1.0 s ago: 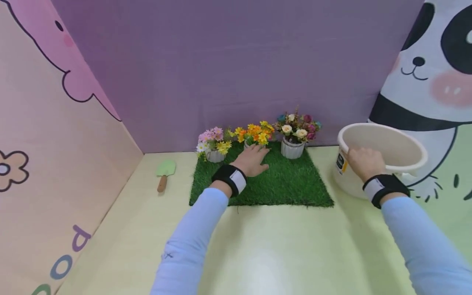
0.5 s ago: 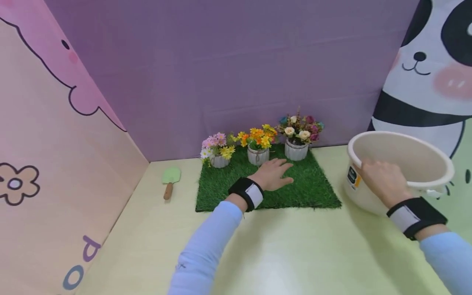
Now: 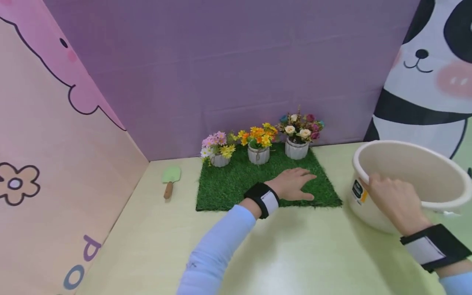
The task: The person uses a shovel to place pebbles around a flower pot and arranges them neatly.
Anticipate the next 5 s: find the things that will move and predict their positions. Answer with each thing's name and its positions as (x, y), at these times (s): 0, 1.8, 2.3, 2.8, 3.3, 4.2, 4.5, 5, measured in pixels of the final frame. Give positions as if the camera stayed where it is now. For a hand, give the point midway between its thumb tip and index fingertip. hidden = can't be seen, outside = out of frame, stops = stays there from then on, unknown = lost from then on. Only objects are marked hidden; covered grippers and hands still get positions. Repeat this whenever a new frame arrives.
white plastic bucket: (408, 185) (409, 203) (402, 205) (385, 208) (363, 210) (322, 208) (308, 209) (283, 210)
left hand: (317, 187) (369, 208) (361, 210) (343, 214) (321, 218) (285, 222) (275, 224) (251, 226)

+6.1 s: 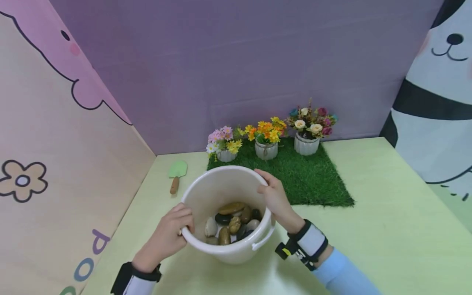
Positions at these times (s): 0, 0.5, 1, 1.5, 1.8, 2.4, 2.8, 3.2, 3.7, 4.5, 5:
white plastic bucket: (227, 214) (206, 216) (199, 215) (198, 215) (198, 216) (198, 209) (198, 206) (197, 204) (196, 204) (197, 209) (197, 209)
green shovel with wooden handle: (177, 173) (177, 173) (177, 173) (177, 173) (177, 173) (176, 173) (177, 173) (177, 173) (177, 171) (121, 161) (219, 226)
left hand: (190, 231) (170, 232) (164, 232) (155, 202) (154, 183) (171, 184) (173, 183) (173, 181) (174, 178) (124, 180) (215, 236)
right hand: (258, 179) (238, 181) (233, 181) (233, 181) (233, 182) (234, 185) (233, 186) (233, 186) (233, 186) (241, 193) (239, 247)

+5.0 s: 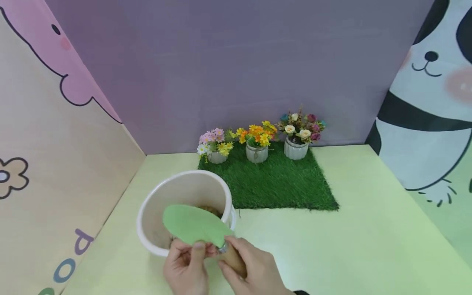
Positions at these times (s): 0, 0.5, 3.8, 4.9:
green shovel with wooden handle: (204, 230) (205, 224) (185, 220) (177, 197)
light grey pebble: hidden hidden (178, 221) (169, 199)
round black pebble: hidden hidden (168, 233) (157, 208)
left hand: (201, 239) (203, 241) (186, 240) (186, 238)
right hand: (223, 249) (224, 237) (204, 224) (199, 207)

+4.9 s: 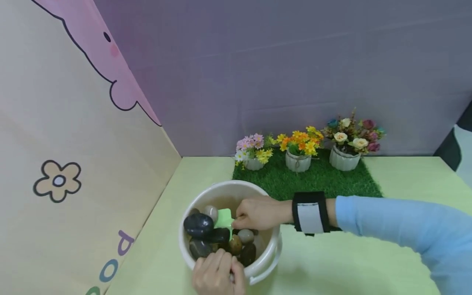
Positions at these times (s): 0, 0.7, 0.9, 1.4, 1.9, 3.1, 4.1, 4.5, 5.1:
green shovel with wooden handle: (223, 219) (221, 217) (222, 216) (232, 206) (257, 197) (334, 185) (359, 190) (360, 192) (355, 173)
brown oval pebble: (193, 214) (192, 218) (193, 217) (203, 205) (229, 193) (314, 173) (340, 179) (338, 181) (334, 181)
light grey pebble: (210, 215) (209, 218) (211, 218) (221, 207) (248, 198) (332, 182) (355, 185) (353, 185) (346, 182)
long black pebble: (217, 235) (220, 229) (220, 228) (232, 219) (260, 211) (343, 196) (363, 194) (361, 193) (358, 191)
right hand: (243, 226) (242, 222) (242, 220) (254, 210) (280, 207) (357, 203) (378, 202) (379, 199) unknown

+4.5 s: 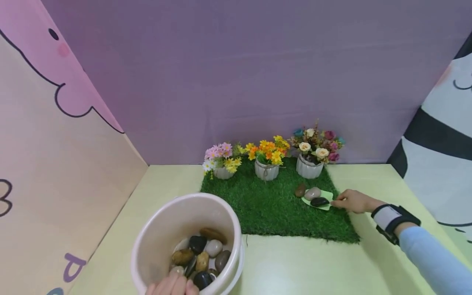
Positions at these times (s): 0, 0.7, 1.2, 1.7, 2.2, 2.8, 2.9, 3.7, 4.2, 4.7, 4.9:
white plastic bucket: (188, 246) (188, 249) (185, 249) (186, 252) (181, 253) (182, 252) (182, 252) (183, 253) stops
green shovel with wooden handle: (322, 198) (317, 181) (312, 165) (173, 227) (193, 245) (215, 264) (209, 267) (199, 261) (198, 261) (184, 257) (183, 257)

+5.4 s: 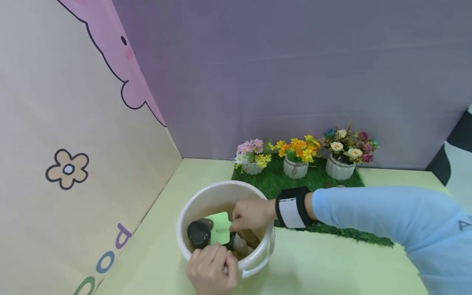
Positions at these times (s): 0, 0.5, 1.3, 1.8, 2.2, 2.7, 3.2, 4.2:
green shovel with wooden handle: (219, 228) (218, 223) (221, 214) (239, 203) (256, 192) (277, 182) (299, 178) (325, 188)
round black pebble: (198, 233) (199, 225) (201, 214) (218, 202) (235, 189) (259, 178) (282, 173) (317, 189)
grey-brown pebble: (206, 223) (206, 216) (209, 207) (226, 196) (243, 185) (266, 175) (283, 178) (310, 181)
tan pebble: hidden (201, 241) (202, 229) (220, 217) (237, 204) (258, 191) (279, 185) hidden
right hand: (238, 228) (240, 222) (243, 214) (258, 208) (277, 197) (298, 190) (315, 188) (341, 197)

